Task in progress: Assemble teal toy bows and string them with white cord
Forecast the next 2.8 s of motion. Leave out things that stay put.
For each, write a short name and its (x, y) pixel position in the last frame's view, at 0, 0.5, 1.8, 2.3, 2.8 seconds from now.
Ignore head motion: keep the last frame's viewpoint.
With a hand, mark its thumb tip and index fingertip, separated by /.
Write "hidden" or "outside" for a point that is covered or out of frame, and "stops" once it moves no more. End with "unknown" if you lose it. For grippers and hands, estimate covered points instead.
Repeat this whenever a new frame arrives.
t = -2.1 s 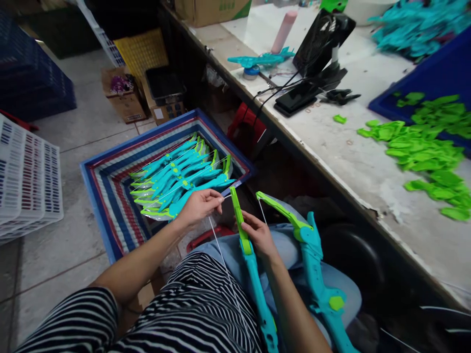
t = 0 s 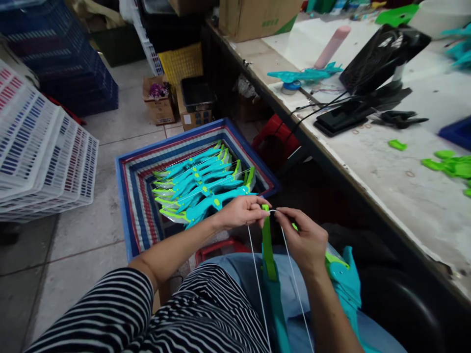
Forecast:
teal toy bow with green tips: (277, 314) (284, 310) outside outside outside
white cord: (258, 279) (305, 213) (316, 325) (292, 328) (279, 316)
left hand: (277, 213)/(274, 209) (282, 218)/(295, 220) (306, 221)/(307, 226) (288, 229)/(294, 235) (266, 228)/(268, 229)
right hand: (278, 211)/(274, 210) (359, 196)/(358, 207) (311, 226)/(303, 220) (302, 229)/(291, 233) (311, 261)/(299, 255)

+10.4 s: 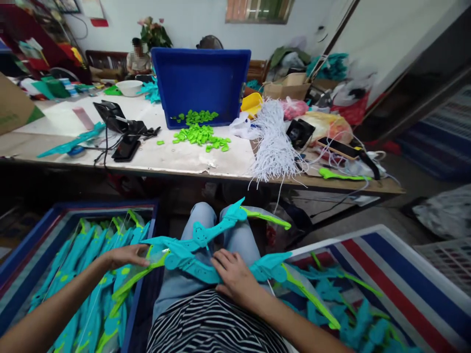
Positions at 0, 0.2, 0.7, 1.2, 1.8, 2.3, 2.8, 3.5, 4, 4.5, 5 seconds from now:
teal toy bow with green tips: (200, 235) (198, 237) (208, 229) (217, 229) (225, 228) (229, 226) (224, 226) (228, 226) (231, 220) (229, 222) (226, 223)
small green plastic cap: hidden hidden hidden hidden hidden (228, 169) (227, 218) (228, 222) hidden hidden hidden
small green plastic cap: hidden hidden hidden hidden (234, 156) (235, 158) (236, 160) (236, 160) (230, 166) (231, 164) (227, 192)
left hand: (147, 266)/(158, 256) (153, 224)/(147, 221) (219, 235)/(228, 223) (236, 233)/(237, 216) (237, 226)/(235, 213) (226, 218)/(229, 211) (232, 207)/(229, 214) (228, 217)/(228, 211) (230, 223)/(227, 217) (230, 214)/(224, 217) (231, 211)/(222, 216)
right hand: (215, 287)/(206, 263) (214, 290)/(206, 274) (280, 202)/(278, 202) (227, 151)/(224, 147) (228, 162)/(224, 159) (227, 168)/(225, 168) (228, 221)/(223, 220) (231, 185)/(228, 183) (228, 167)/(225, 166) (230, 169)/(227, 167) (227, 193)/(225, 192)

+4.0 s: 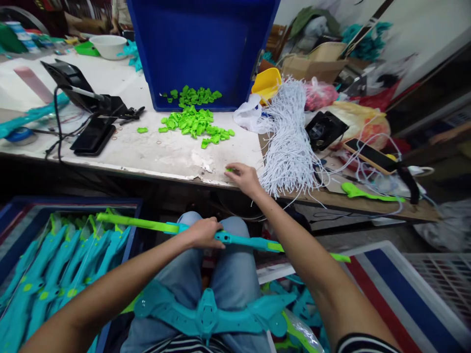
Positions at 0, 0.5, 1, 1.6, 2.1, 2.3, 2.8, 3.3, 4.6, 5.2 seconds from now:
teal toy bow with green tips: (224, 238) (222, 242) (218, 243) (221, 241) (225, 241) (215, 240) (213, 244) stops
teal toy bow with green tips: (208, 316) (208, 316) (208, 316) (208, 316) (208, 316) (208, 316) (212, 305) (211, 293) (209, 299) (208, 301)
small green plastic cap: (229, 171) (231, 169) (221, 209) (221, 246) hidden hidden hidden hidden hidden hidden
small green plastic cap: hidden hidden hidden hidden hidden hidden (221, 158) (232, 174) (211, 301) (208, 304)
left hand: (223, 247)/(220, 236) (223, 235)/(216, 236) (226, 231)/(213, 235) (225, 242)/(216, 238) (218, 246)/(226, 236) (208, 253)/(224, 247) (210, 307)/(213, 274) (210, 286)/(215, 268) (214, 301)/(206, 291) (215, 297)/(209, 291)
right hand: (226, 172)/(223, 169) (228, 175)/(224, 172) (222, 212)/(220, 208) (219, 247)/(221, 235) (233, 207)/(228, 205) (216, 152)/(212, 150) (218, 150)/(220, 154) (230, 178)/(227, 174) (206, 303)/(211, 281) (207, 310)/(208, 291)

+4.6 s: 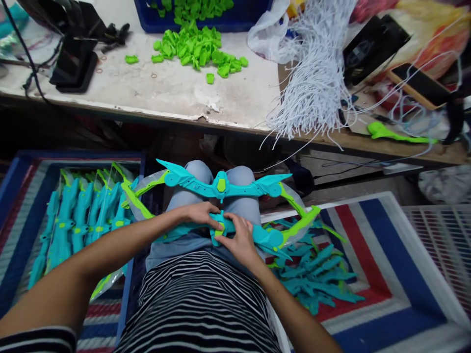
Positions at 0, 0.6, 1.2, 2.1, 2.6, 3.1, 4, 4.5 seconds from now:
teal toy bow with green tips: (219, 227) (217, 229) (218, 231) (219, 220) (221, 220) (217, 223) (206, 228) (209, 229)
white cord: hidden hidden hidden hidden hidden hidden (293, 156) (330, 163)
small green plastic cap: (210, 78) (210, 78) (210, 78) (227, 89) (236, 112) (218, 222) (205, 229) (210, 227)
left hand: (223, 229)/(215, 224) (223, 225)/(218, 224) (221, 239)/(223, 221) (220, 223)/(221, 201) (222, 212)/(227, 206) (224, 209)/(220, 214) (212, 222)/(214, 210) (263, 267)/(263, 267)
right hand: (215, 232)/(220, 217) (216, 236)/(216, 224) (217, 241)/(218, 212) (229, 81)/(224, 89) (233, 115)/(233, 114) (220, 230)/(215, 225) (288, 170)/(288, 169) (312, 185)/(307, 189)

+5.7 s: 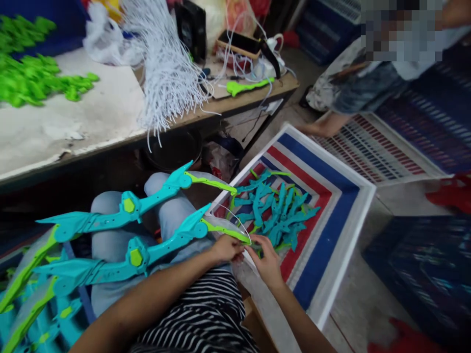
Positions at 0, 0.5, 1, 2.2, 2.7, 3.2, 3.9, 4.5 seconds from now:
teal toy bow with green tips: (130, 209) (130, 209) (130, 209) (130, 209) (130, 209) (130, 205) (128, 203) (111, 208)
white cord: (235, 216) (214, 242) (197, 264) stops
white cord: hidden hidden (156, 112) (217, 119) (225, 135) (222, 141) (159, 203) (139, 228)
small green plastic cap: (129, 205) (129, 205) (129, 205) (129, 205) (129, 205) (129, 202) (127, 200) (110, 204)
right hand: (247, 244)/(248, 237) (250, 236)/(251, 218) (165, 121)/(159, 118) (217, 168)/(215, 168) (240, 189)/(240, 192) (237, 191)/(234, 194) (231, 193)/(243, 174) (213, 166)/(216, 162)

